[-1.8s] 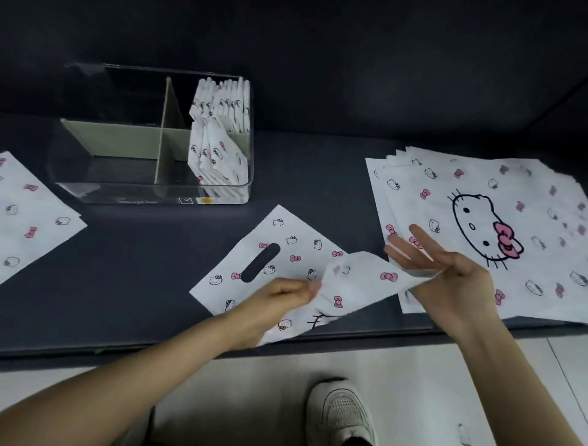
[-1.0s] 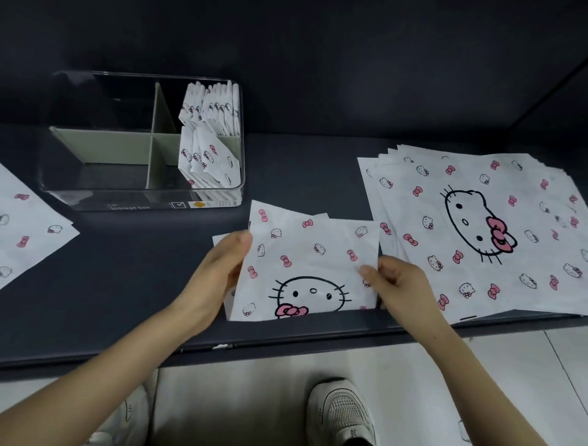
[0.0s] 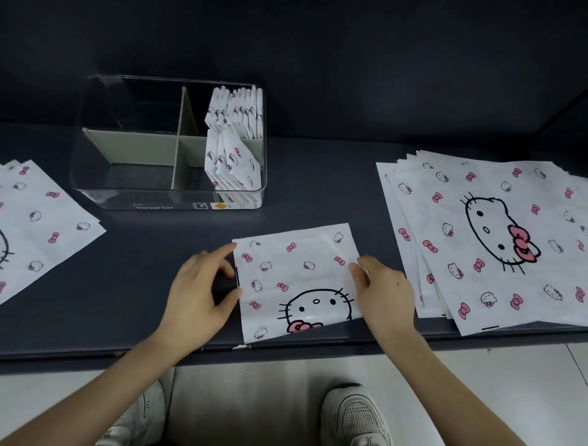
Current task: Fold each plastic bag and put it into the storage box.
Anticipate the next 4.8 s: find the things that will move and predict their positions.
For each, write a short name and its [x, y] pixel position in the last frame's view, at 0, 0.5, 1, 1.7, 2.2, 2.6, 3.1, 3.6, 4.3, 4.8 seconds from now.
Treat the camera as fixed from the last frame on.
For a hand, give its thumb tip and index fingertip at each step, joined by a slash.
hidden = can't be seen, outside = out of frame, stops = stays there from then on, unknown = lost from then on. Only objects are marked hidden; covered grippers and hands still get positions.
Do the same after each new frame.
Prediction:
white Hello Kitty plastic bag: [297, 282] [294, 273] [297, 274] [298, 274] [298, 276] [294, 270] [297, 261] [295, 262] [299, 261] [291, 262]
left hand: [239, 281]/[238, 245] [305, 295]/[305, 271] [313, 311]/[307, 268] [314, 312]/[308, 266] [310, 311]/[314, 270] [273, 321]/[281, 299] [249, 250]/[259, 261] [249, 244]/[239, 255] [276, 264]/[267, 241] [282, 271]/[269, 239]
right hand: [355, 262]/[359, 275] [350, 249]/[356, 263] [339, 266]/[366, 244] [324, 300]/[340, 269] [329, 311]/[329, 308] [334, 288]/[334, 298] [336, 253]/[338, 254] [341, 241]/[347, 251] [348, 243]/[352, 249] [301, 262]/[301, 250]

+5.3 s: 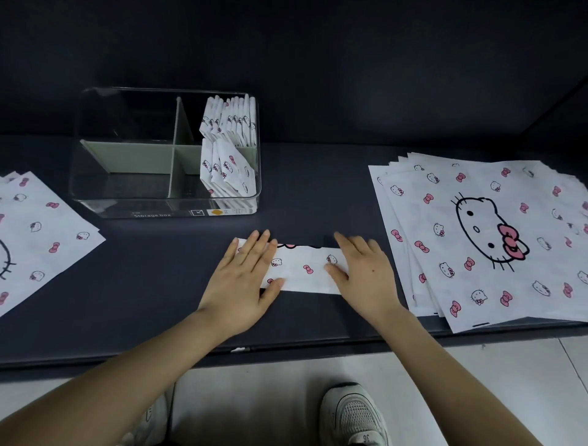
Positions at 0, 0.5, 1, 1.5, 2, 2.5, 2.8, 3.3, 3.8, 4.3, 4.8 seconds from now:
white Hello Kitty plastic bag: [294, 268] [303, 285] [300, 268] [299, 259] [297, 265] [298, 266] [299, 265] [300, 263] [291, 250] [292, 185] [245, 157]
left hand: [279, 274]/[268, 243] [284, 276]/[295, 245] [309, 301]/[311, 284] [288, 264]/[288, 271] [286, 275]/[273, 256] [284, 281]/[291, 250] [288, 283]/[290, 253] [293, 283]/[287, 256] [265, 232]/[261, 200] [222, 174]/[228, 167] [209, 183]/[216, 171]
right hand: [327, 264]/[338, 243] [332, 294]/[337, 287] [326, 282]/[323, 277] [313, 257]/[313, 263] [311, 255]/[313, 263] [312, 251]/[314, 258] [306, 269]/[328, 262] [320, 273]/[334, 275] [311, 247]/[315, 245] [298, 185]/[292, 180] [255, 144]/[254, 152]

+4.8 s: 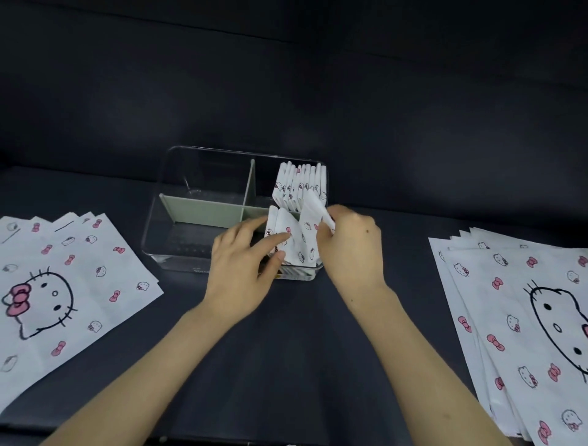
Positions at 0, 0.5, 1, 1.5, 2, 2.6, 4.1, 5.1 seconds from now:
white Hello Kitty plastic bag: [314, 225] [295, 233] [308, 234] hidden hidden hidden hidden hidden
white Hello Kitty plastic bag: [51, 299] [51, 299] [24, 313] [225, 370] [386, 382] [409, 380] [370, 367] [370, 367]
left hand: [279, 251]/[284, 237] [223, 260]/[222, 242] [112, 301]/[96, 286] [273, 414]/[294, 375] [404, 392]/[399, 398] [359, 337]/[363, 331] [351, 386]/[344, 344] [349, 397]/[340, 339]
right hand: [332, 218]/[333, 229] [276, 251]/[288, 227] [325, 330]/[334, 310] [376, 324]/[361, 313] [539, 353]/[467, 325] [452, 363]/[446, 362] [411, 331]/[413, 343] [410, 328]/[417, 337]

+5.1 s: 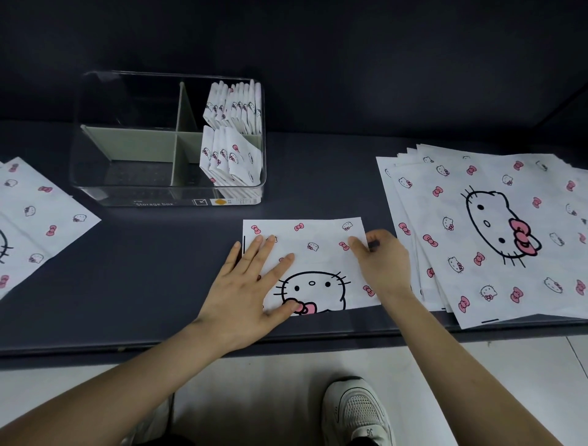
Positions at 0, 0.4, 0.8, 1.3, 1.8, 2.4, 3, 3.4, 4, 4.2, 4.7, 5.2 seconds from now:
white Hello Kitty plastic bag: [308, 267] [305, 266] [306, 268] [303, 261] [305, 242] [303, 243] [301, 245] [303, 245] [317, 261] [316, 261] [312, 238] [310, 239]
left hand: [294, 298]/[288, 254] [296, 300]/[288, 253] [296, 300]/[289, 251] [274, 302]/[279, 279] [268, 233]/[256, 256] [285, 244]/[284, 225] [297, 256]/[292, 229] [296, 255]/[293, 227] [301, 260]/[317, 236] [304, 264]/[315, 244] [312, 250]/[292, 279] [297, 243]/[283, 270]
right hand: [352, 236]/[359, 244] [335, 295]/[359, 259] [351, 307]/[352, 300] [359, 278]/[359, 285] [353, 236]/[364, 256] [355, 239]/[358, 249] [310, 245]/[311, 226] [360, 247]/[361, 228] [349, 270]/[354, 270] [350, 280]/[353, 274] [363, 228]/[351, 237] [329, 242]/[325, 245]

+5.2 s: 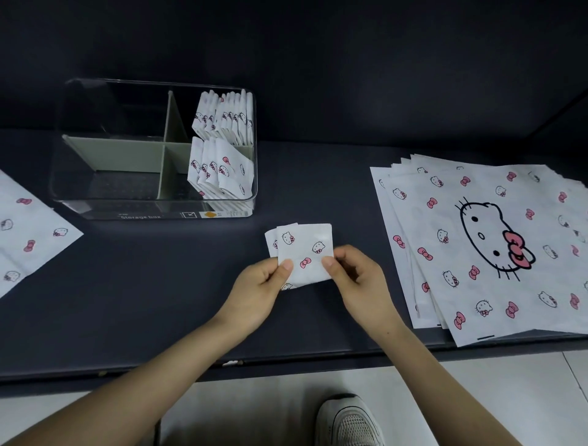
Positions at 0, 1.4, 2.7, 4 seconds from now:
white Hello Kitty plastic bag: [302, 255] [307, 269] [310, 262] [238, 159]
left hand: [289, 258]/[274, 287] [292, 269]/[292, 247] [297, 265]/[278, 226] [209, 175]/[211, 155]
right hand: [322, 258]/[318, 261] [329, 262]/[334, 280] [332, 278]/[340, 273] [239, 154]/[239, 143]

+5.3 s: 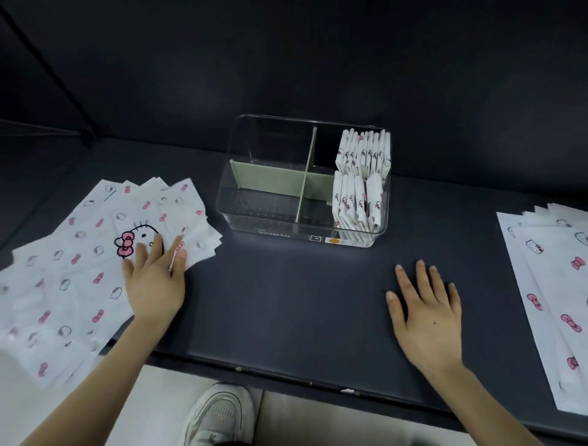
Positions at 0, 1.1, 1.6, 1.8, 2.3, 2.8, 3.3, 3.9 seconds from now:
white Hello Kitty plastic bag: [129, 253] [484, 357] [448, 344] [429, 329] [436, 329] [427, 327] [425, 325] [430, 327]
left hand: [181, 248]/[175, 240] [513, 380]/[497, 389] [396, 306]/[409, 290] [394, 303]/[406, 284] [393, 280]/[399, 249] [412, 341]/[410, 309] [419, 348]/[408, 303] [424, 359]/[413, 304]
right hand: [393, 290]/[401, 274] outside [520, 313]/[514, 312] [474, 315]/[483, 333] [489, 320]/[491, 334] [482, 310]/[507, 332] [476, 301]/[495, 325] [504, 375]/[519, 338]

